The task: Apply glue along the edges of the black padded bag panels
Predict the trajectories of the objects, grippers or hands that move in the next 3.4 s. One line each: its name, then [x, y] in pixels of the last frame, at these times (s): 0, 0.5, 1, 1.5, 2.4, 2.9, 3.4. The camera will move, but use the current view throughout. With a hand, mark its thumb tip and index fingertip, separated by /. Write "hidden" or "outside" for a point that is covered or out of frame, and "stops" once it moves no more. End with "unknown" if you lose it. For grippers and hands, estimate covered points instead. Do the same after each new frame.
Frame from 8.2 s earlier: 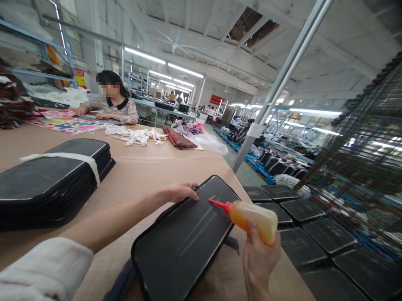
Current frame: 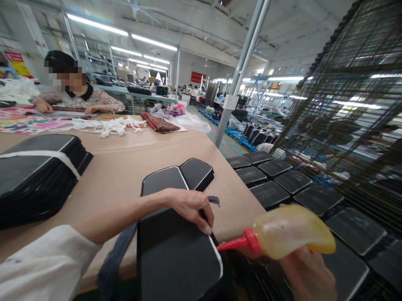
glue squeeze bottle with red nozzle: [289, 232] [283, 229] [271, 227] [272, 236] [272, 232] [282, 240] hidden
black padded bag panel: [176, 241] [165, 259] [142, 285] [152, 283] [163, 259] [158, 243] [157, 233]
left hand: [212, 236]/[212, 239] [204, 251]/[202, 257] [191, 280]/[184, 279] [202, 283]/[196, 280] [204, 252]/[199, 250] [195, 221]/[190, 223] [188, 204]/[181, 207]
right hand: [294, 244]/[288, 227] [286, 242]/[287, 221] [276, 237]/[279, 214] [280, 244]/[272, 219] [278, 239]/[280, 213] [283, 250]/[288, 234] unknown

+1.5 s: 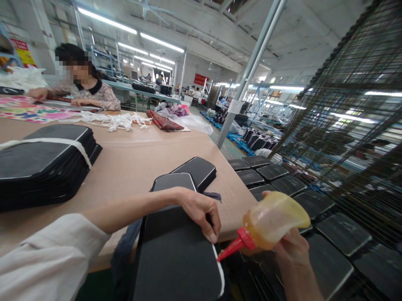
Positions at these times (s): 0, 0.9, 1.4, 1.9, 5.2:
glue squeeze bottle with red nozzle: [273, 221] [272, 220] [279, 228] hidden [268, 217]
black padded bag panel: [176, 248] [181, 233] [175, 222] [172, 216] [157, 217]
left hand: [218, 249]/[211, 248] [217, 228]/[211, 229] [207, 206]/[201, 209] [199, 193]/[192, 196] [186, 170]/[183, 177]
right hand: [280, 226]/[273, 208] [277, 224]/[279, 205] [281, 235]/[284, 224] unknown

